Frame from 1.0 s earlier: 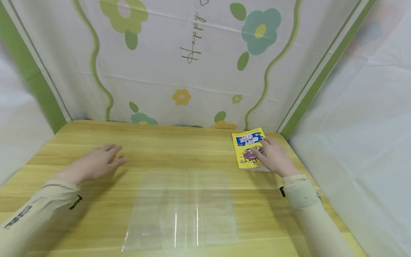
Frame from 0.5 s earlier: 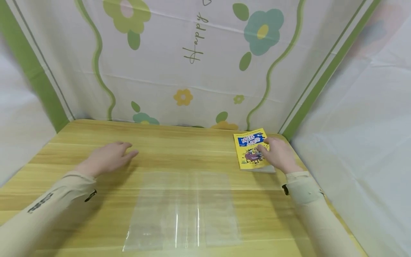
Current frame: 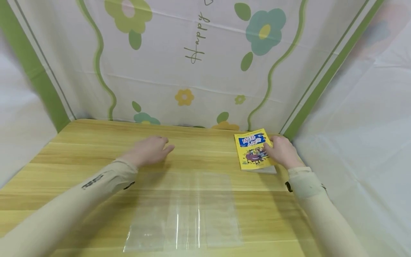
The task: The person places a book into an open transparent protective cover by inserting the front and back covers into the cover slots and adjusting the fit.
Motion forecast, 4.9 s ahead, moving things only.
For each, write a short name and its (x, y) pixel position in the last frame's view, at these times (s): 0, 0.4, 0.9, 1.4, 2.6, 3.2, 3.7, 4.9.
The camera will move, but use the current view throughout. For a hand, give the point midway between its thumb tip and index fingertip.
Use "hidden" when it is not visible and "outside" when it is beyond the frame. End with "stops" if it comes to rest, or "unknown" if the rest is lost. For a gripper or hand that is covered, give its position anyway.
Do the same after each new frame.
left hand: (169, 144) (192, 147) (209, 155) (221, 154) (228, 148) (235, 150) (235, 147) (241, 156)
right hand: (268, 144) (269, 148) (271, 151) (269, 154) (268, 159) (266, 160) stops

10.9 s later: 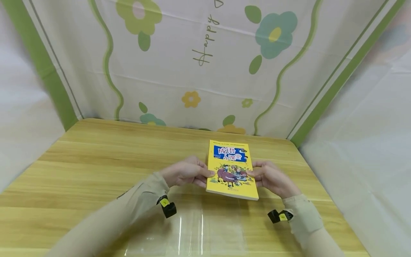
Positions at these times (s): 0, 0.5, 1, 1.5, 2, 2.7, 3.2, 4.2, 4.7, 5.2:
yellow paperback book: (231, 168) (230, 170) (225, 175) (224, 178) (223, 182) (223, 191) (223, 196) (221, 210) (220, 213) (220, 214)
left hand: (215, 177) (212, 181) (207, 180) (204, 175) (202, 179) (201, 185) (201, 190) (198, 205) stops
right hand: (246, 172) (245, 173) (243, 176) (240, 176) (241, 176) (240, 185) (238, 189) (238, 201) (237, 204) (240, 205)

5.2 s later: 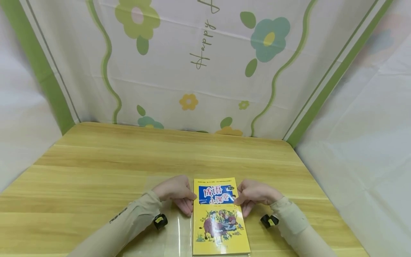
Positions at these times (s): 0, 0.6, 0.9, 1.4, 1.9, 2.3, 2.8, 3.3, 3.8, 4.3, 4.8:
left hand: (195, 204) (194, 204) (194, 204) (194, 205) (194, 205) (194, 205) (193, 205) (194, 207) (194, 206) (195, 204) (194, 194)
right hand: (238, 206) (235, 206) (238, 208) (239, 199) (239, 196) (238, 195) (238, 195) (236, 198) (232, 196) (227, 193) (221, 188)

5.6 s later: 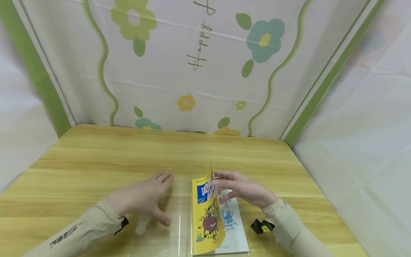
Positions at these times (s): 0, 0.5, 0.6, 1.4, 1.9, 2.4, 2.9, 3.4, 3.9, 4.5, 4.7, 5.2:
left hand: (172, 199) (167, 213) stops
right hand: (214, 179) (212, 178) (212, 178) (210, 180) (208, 183) (209, 185) (209, 189) (208, 190) (206, 184) (202, 184) (200, 186) (195, 188)

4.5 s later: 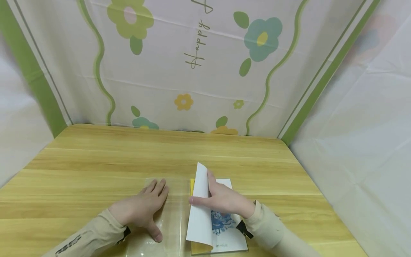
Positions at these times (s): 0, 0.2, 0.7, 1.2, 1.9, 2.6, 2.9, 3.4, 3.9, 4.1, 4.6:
yellow paperback book: (214, 213) (214, 214) (210, 214) (211, 214) (210, 214) (209, 215) stops
right hand: (200, 183) (198, 185) (193, 187) (190, 190) (188, 189) stops

